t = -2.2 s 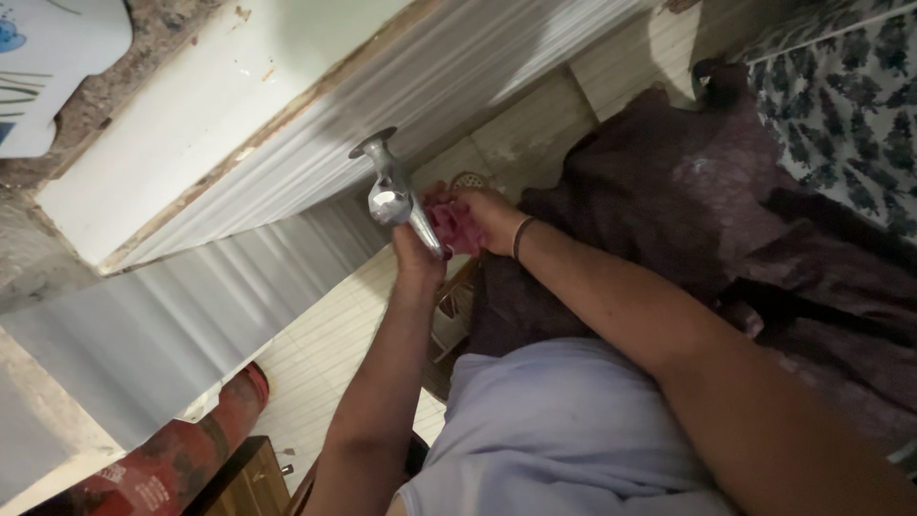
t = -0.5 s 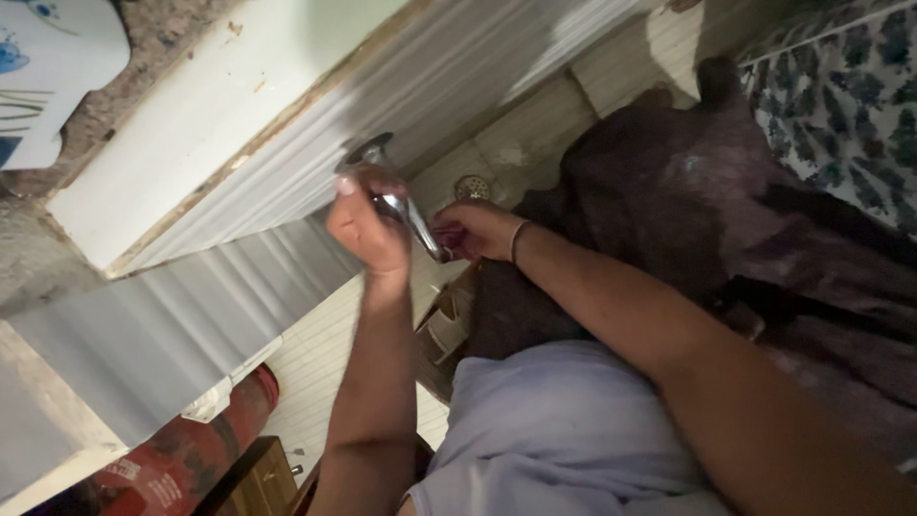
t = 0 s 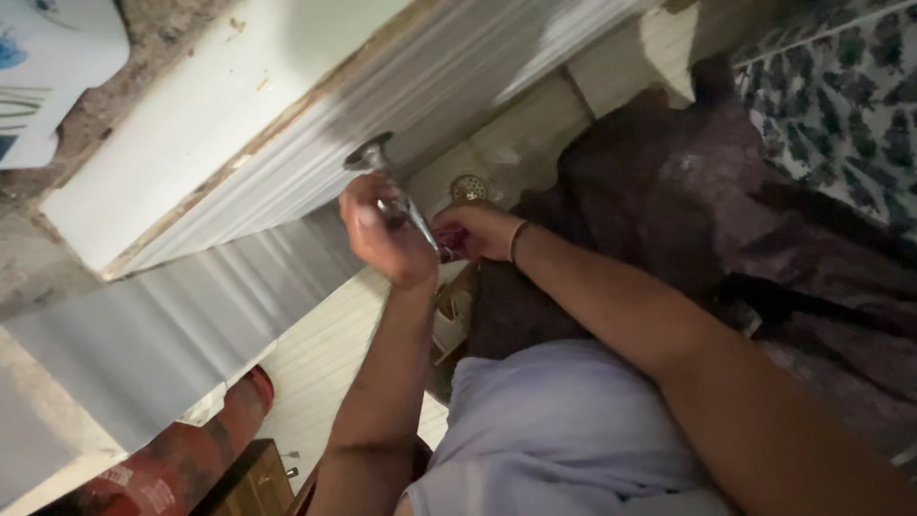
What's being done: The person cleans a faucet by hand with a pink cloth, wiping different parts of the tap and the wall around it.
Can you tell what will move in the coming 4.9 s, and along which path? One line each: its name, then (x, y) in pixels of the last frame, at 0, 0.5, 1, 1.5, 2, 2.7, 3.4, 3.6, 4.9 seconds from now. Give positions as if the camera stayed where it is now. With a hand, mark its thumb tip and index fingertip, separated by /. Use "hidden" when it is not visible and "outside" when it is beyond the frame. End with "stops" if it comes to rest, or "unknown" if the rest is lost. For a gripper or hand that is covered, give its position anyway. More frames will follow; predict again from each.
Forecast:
pink cloth: (451, 239) (458, 238) (456, 237) (455, 234) (452, 206) (360, 207) (371, 223) (410, 238) (398, 232)
left hand: (362, 211)/(392, 196) (401, 198)/(413, 195) (393, 165)/(404, 204) (304, 204)/(342, 221) (308, 211)/(345, 210) (313, 207)/(349, 209) (311, 208)/(347, 213) (312, 210)/(349, 214) (335, 208)/(353, 205)
right hand: (438, 221)/(436, 230) (442, 218)/(441, 228) (437, 217)/(438, 225) (441, 214)/(435, 223) (454, 171)/(434, 183) (380, 218)/(365, 208) (404, 264)/(374, 249) (430, 267)/(407, 258) (408, 259)/(383, 236)

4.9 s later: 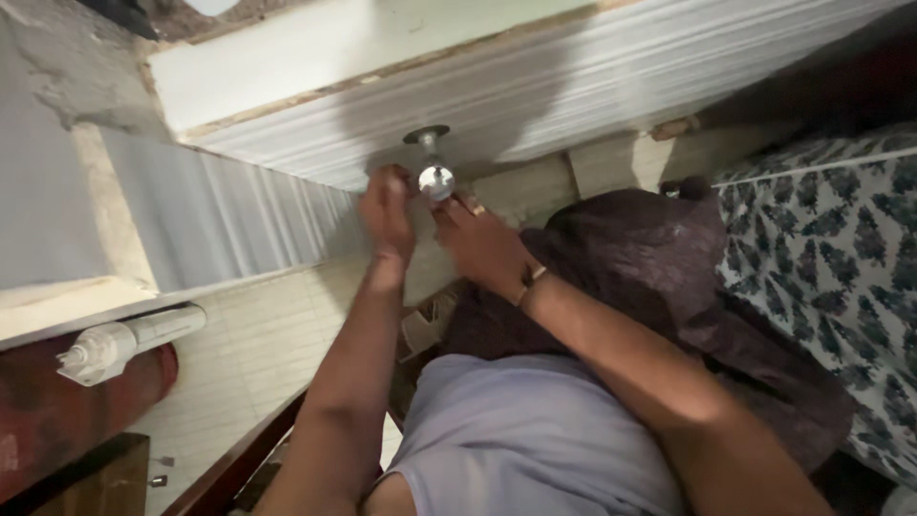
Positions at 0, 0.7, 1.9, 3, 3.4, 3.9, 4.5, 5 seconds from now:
pink cloth: (444, 209) (468, 206) (458, 218) (415, 214) (401, 166) (415, 202) (432, 243) (427, 248)
left hand: (390, 168)/(398, 176) (416, 203)/(394, 179) (405, 207)/(419, 206) (402, 199)/(415, 204) (400, 164)/(399, 154) (405, 181)/(419, 174) (418, 238)/(437, 220) (424, 252)/(428, 248)
right hand: (441, 236)/(430, 207) (473, 203)/(461, 191) (424, 261)/(416, 239) (517, 261)/(520, 255) stops

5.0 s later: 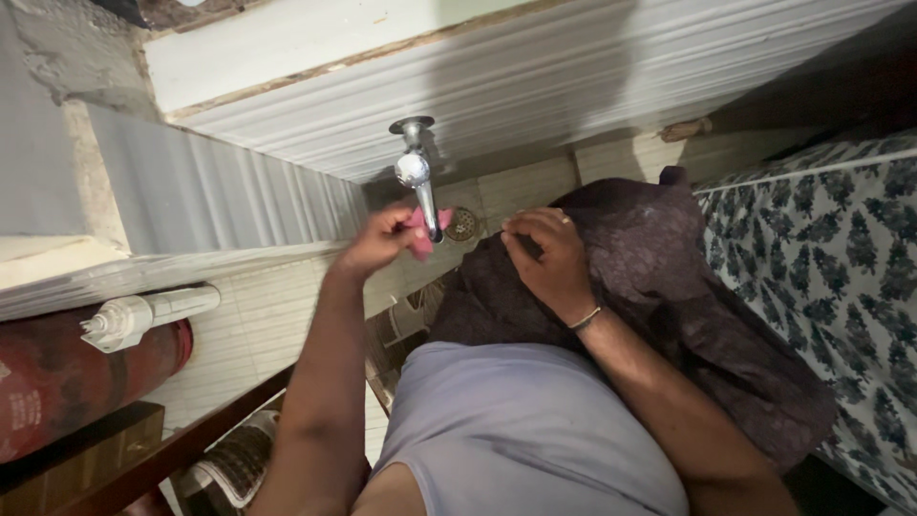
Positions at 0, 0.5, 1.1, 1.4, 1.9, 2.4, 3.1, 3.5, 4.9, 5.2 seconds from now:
pink cloth: (426, 228) (419, 227) (413, 232) (398, 156) (418, 218) (407, 156) (388, 166) (421, 168) (444, 168) (474, 195)
left hand: (422, 231)/(426, 228) (419, 219)/(426, 217) (415, 220)/(423, 217) (398, 156)/(405, 145) (414, 213)/(415, 204) (398, 168)/(404, 152) (382, 158)/(394, 154) (411, 189)/(418, 167) (441, 204)/(447, 176) (451, 185)/(452, 174)
right hand: (507, 235)/(509, 228) (511, 235)/(513, 228) (506, 235)/(507, 227) (510, 236)/(512, 228) (507, 235)/(508, 229) (511, 234)/(512, 226) (515, 234)/(518, 225) (512, 238)/(514, 228) (471, 247)/(487, 188) (476, 221)/(484, 166)

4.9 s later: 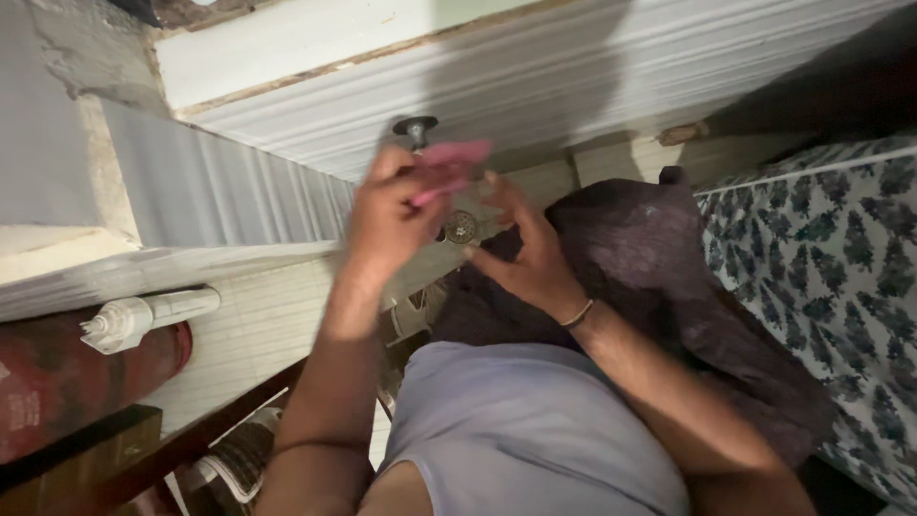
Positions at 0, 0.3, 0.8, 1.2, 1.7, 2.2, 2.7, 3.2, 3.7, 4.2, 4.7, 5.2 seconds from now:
pink cloth: (447, 169) (476, 197) (431, 141) (442, 221) (432, 254) (435, 265) (546, 302) (728, 332) (763, 351) (806, 346) (845, 336) outside
left hand: (445, 206)/(450, 177) (455, 185)/(455, 175) (332, 127)/(347, 138) (335, 129)/(349, 141) (341, 123)/(355, 133) (351, 125)/(366, 135) (368, 141)/(381, 153) (551, 250)/(549, 250) (664, 277)/(672, 249) (697, 388)/(707, 373) (604, 415)/(603, 406) (742, 339)/(769, 293)
right hand: (473, 247)/(490, 188) (478, 223)/(486, 169) (443, 162)/(426, 132) (448, 233)/(445, 224) (457, 268)/(428, 259) (456, 281)/(440, 272) (562, 299)/(547, 267) (768, 341)/(741, 292) (818, 364)/(806, 320) (851, 356)/(849, 317) (907, 354)/(901, 299) outside

